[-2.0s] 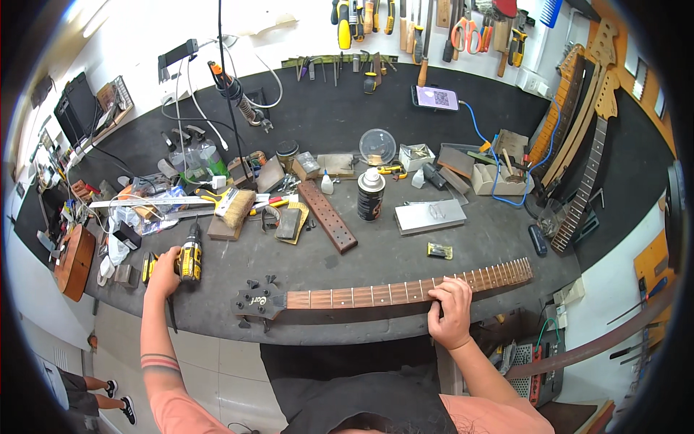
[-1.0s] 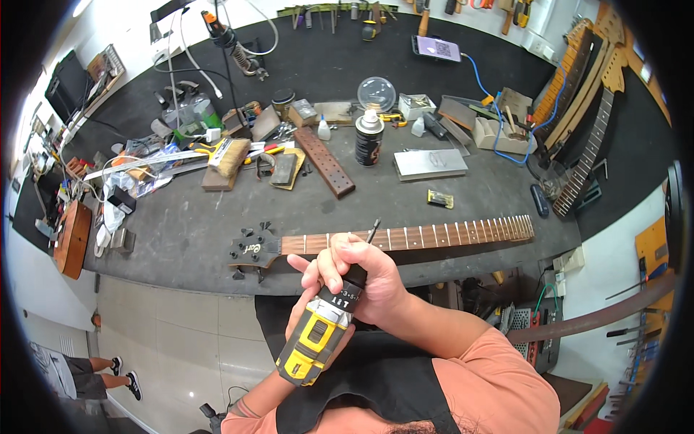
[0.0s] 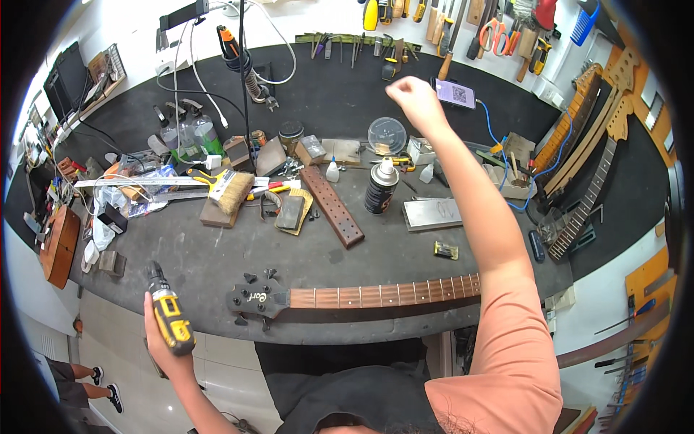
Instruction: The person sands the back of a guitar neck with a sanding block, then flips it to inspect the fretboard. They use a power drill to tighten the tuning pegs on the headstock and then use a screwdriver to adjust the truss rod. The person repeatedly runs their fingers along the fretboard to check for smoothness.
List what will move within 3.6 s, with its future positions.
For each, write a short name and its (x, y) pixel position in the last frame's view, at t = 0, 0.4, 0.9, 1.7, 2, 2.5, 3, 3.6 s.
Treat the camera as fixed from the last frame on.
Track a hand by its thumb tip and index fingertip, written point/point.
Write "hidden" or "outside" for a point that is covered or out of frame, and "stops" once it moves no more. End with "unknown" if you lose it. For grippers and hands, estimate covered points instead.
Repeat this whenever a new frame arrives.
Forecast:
yellow and black cordless drill: (170, 319) (181, 289) (182, 289) (186, 281) (182, 285) (182, 285) (182, 285) (158, 274)
left hand: (173, 324)/(145, 295) (173, 297)/(162, 268) (172, 297)/(162, 267) (175, 301)/(178, 258) (316, 330)/(321, 311) (324, 327)/(325, 323) (316, 347)/(319, 346) (162, 289)/(147, 254)
right hand: (386, 94)/(388, 94) (374, 44)/(374, 38) (370, 48)/(375, 43) (364, 286)/(366, 288) (355, 309)/(348, 316) (356, 332)/(353, 328) (337, 349)/(338, 342) (371, 313)/(361, 317)

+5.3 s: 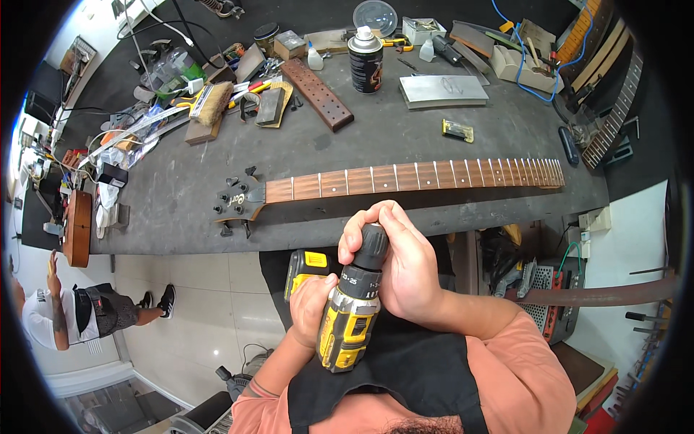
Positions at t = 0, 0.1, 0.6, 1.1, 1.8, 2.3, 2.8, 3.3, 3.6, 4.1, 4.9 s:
yellow and black cordless drill: (347, 309) (349, 308) (345, 319) (217, 311) (163, 184) (172, 184) (181, 180) (184, 179) (191, 182) (191, 187) (142, 180)
thin silver screwdriver bit: (376, 224) (377, 224) (281, 209) (212, 198) hidden hidden hidden hidden (244, 196) (247, 199) hidden
left hand: (350, 297)/(331, 275) (351, 296)/(332, 275) (358, 300)/(343, 276) (238, 292)/(213, 264) (184, 210)/(180, 195) (193, 200)/(196, 182) (203, 201)/(199, 181) (214, 190)/(205, 173) (193, 211)/(213, 172) (190, 213)/(218, 170) (147, 205)/(151, 185)
right hand: (389, 205)/(365, 223) (389, 205)/(368, 223) (355, 230)/(360, 222) (314, 204)/(309, 166) (253, 185)/(250, 181) (255, 188)/(257, 183) (261, 185)/(260, 182) (262, 182)/(263, 179) (264, 190)/(262, 182) (267, 191)/(267, 182) (254, 187)/(255, 183)

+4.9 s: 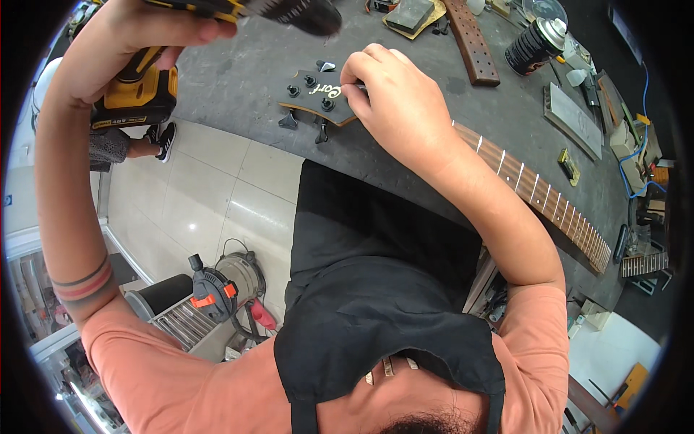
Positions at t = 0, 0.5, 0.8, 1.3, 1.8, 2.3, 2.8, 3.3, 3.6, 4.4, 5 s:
yellow and black cordless drill: (206, 13) (219, 60) stops
bass guitar neck with black headstock: (488, 153) (488, 153) (488, 153) (488, 153) (478, 145) (479, 138) (481, 138) (475, 135) (475, 137) (484, 141) (510, 156)
left hand: (197, 48)/(215, 26) (213, 77)/(218, 30) (213, 78)/(223, 31) (301, 117)/(287, 78) (335, 113)/(337, 79) (336, 99)/(322, 76) (341, 96)/(319, 84) (333, 106)/(323, 83) (330, 111)/(322, 88) (296, 106)/(296, 81) (273, 88)/(268, 71)
right hand: (352, 87)/(356, 82) (362, 104)/(357, 95) (367, 91)/(362, 80) (519, 95)/(522, 91) (524, 177)/(530, 152) (524, 182)/(529, 154) (528, 177)/(536, 155) (531, 185)/(548, 173) (529, 186)/(542, 169) (548, 206)/(557, 189) (565, 215)/(578, 203)

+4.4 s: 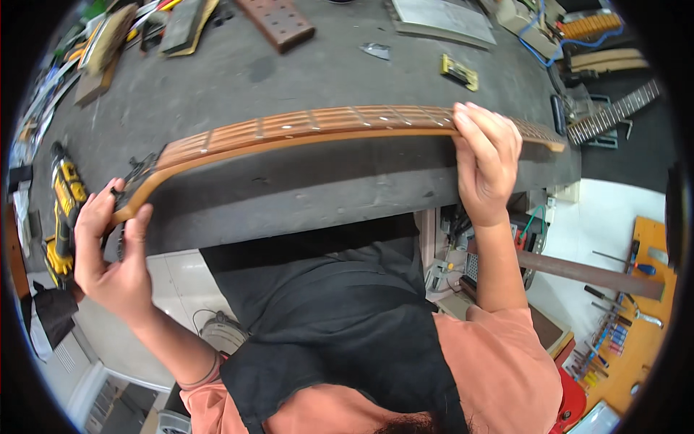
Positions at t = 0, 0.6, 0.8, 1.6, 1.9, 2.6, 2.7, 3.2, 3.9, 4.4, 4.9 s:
bass guitar neck with black headstock: (314, 124) (367, 114) (356, 118) (368, 160) (369, 160) (368, 146) (367, 147) (380, 148) (389, 153) (354, 159) (349, 150)
left hand: (131, 210)/(111, 193) (108, 203)/(95, 191) (111, 212)/(96, 202) (186, 227)/(138, 198) (253, 218)/(221, 162) (202, 197)/(178, 150) (220, 194)/(199, 143) (375, 178)/(380, 126) (356, 185)/(368, 126) (384, 179)/(389, 135) (384, 174)/(387, 135)
right hand: (453, 134)/(453, 114) (479, 131)/(490, 113) (472, 139)/(477, 118) (444, 175)/(445, 148) (424, 183)/(430, 129) (416, 169)/(423, 122) (416, 170)/(422, 123) (488, 169)/(497, 148) (500, 170)/(505, 158) (508, 165)/(508, 157) (511, 160)/(509, 151)

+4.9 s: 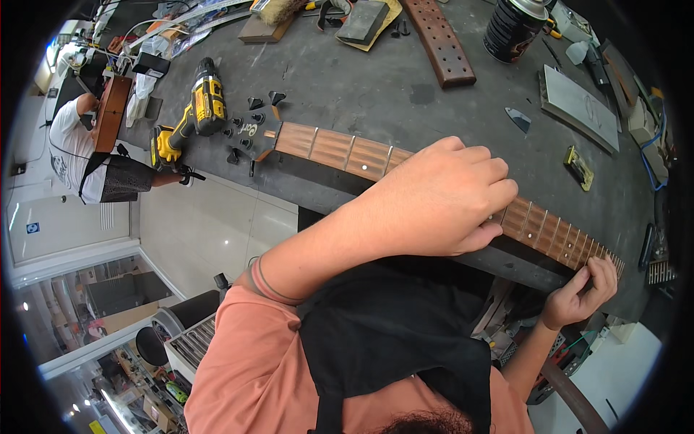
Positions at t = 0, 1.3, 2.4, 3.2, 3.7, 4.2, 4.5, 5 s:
bass guitar neck with black headstock: (466, 194) (467, 192) (457, 180) stops
small black truss rod cover: (518, 119) (518, 119) (515, 124) (530, 164) (398, 48) (397, 35) (399, 48) (387, 37)
left hand: (484, 229)/(501, 196) (493, 229)/(496, 201) (503, 120)/(504, 108) (504, 165)/(517, 162) (384, 53)/(383, 45) (375, 35)/(381, 28) (379, 53)/(387, 49) (376, 28)/(360, 12)
right hand: (591, 269)/(592, 259) (591, 267)/(592, 259) (579, 269)/(582, 263) (564, 151)/(566, 137) (525, 99)/(528, 98) (420, 43)/(429, 41) (408, 22)/(418, 24) (389, 7)/(390, 19)

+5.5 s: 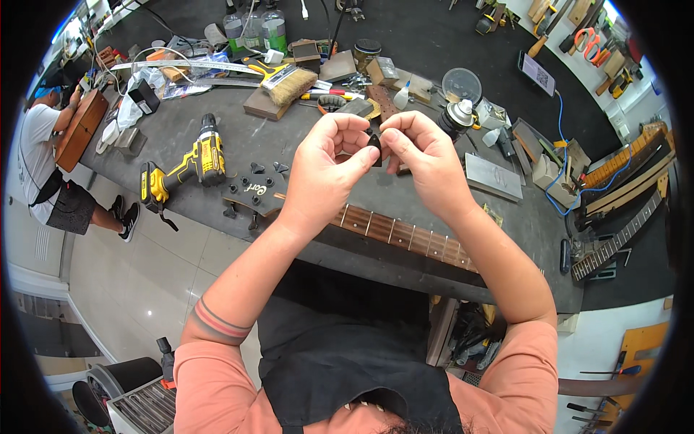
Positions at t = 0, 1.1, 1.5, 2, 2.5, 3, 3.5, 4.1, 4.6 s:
small black truss rod cover: (375, 148) (342, 164) (328, 170) (312, 121) (304, 111) (297, 112) (297, 112) (303, 118) hidden
left hand: (375, 148)/(365, 132) (343, 193)/(350, 184) (317, 185)/(315, 183) (305, 114)/(308, 113) (306, 115)/(300, 108) (301, 115)/(294, 109) (300, 116)/(295, 111) (300, 110)/(301, 112) (303, 108)/(307, 112)
right hand: (385, 132)/(380, 133) (363, 180)/(367, 178) (337, 179)/(334, 173) (318, 123)/(320, 118) (312, 103)/(323, 104) (308, 110)/(317, 105) (308, 108)/(315, 106) (311, 114)/(316, 112) (314, 116)/(319, 114)

